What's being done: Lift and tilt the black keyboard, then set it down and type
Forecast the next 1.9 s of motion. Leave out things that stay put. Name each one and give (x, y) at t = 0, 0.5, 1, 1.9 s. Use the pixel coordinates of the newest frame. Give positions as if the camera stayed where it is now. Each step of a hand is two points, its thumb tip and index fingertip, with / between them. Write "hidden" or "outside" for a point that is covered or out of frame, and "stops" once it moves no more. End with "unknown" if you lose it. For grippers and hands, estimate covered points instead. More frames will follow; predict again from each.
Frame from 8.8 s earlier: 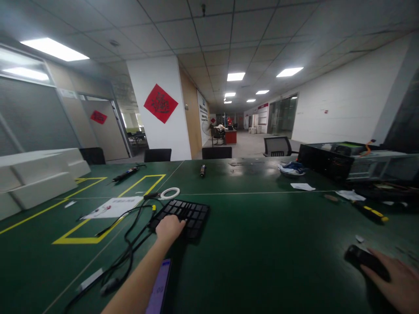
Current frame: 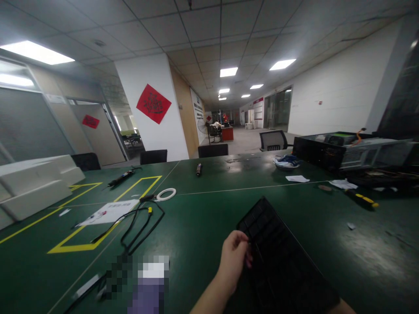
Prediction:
black keyboard-like grid tray: (283, 262) (281, 261) (177, 219) (218, 220)
small black mouse-like device: hidden hidden (270, 258) (341, 243)
left hand: (246, 245)/(248, 245) (264, 271)/(256, 248) (175, 223)/(167, 228) (211, 227)/(207, 221)

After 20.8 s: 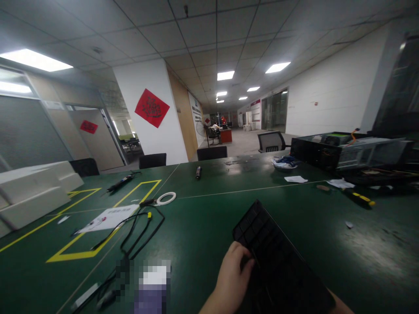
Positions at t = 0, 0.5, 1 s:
black keyboard-like grid tray: (278, 263) (278, 262) (251, 246)
left hand: (250, 264)/(253, 262) (254, 267)/(249, 254) (235, 246)/(229, 237)

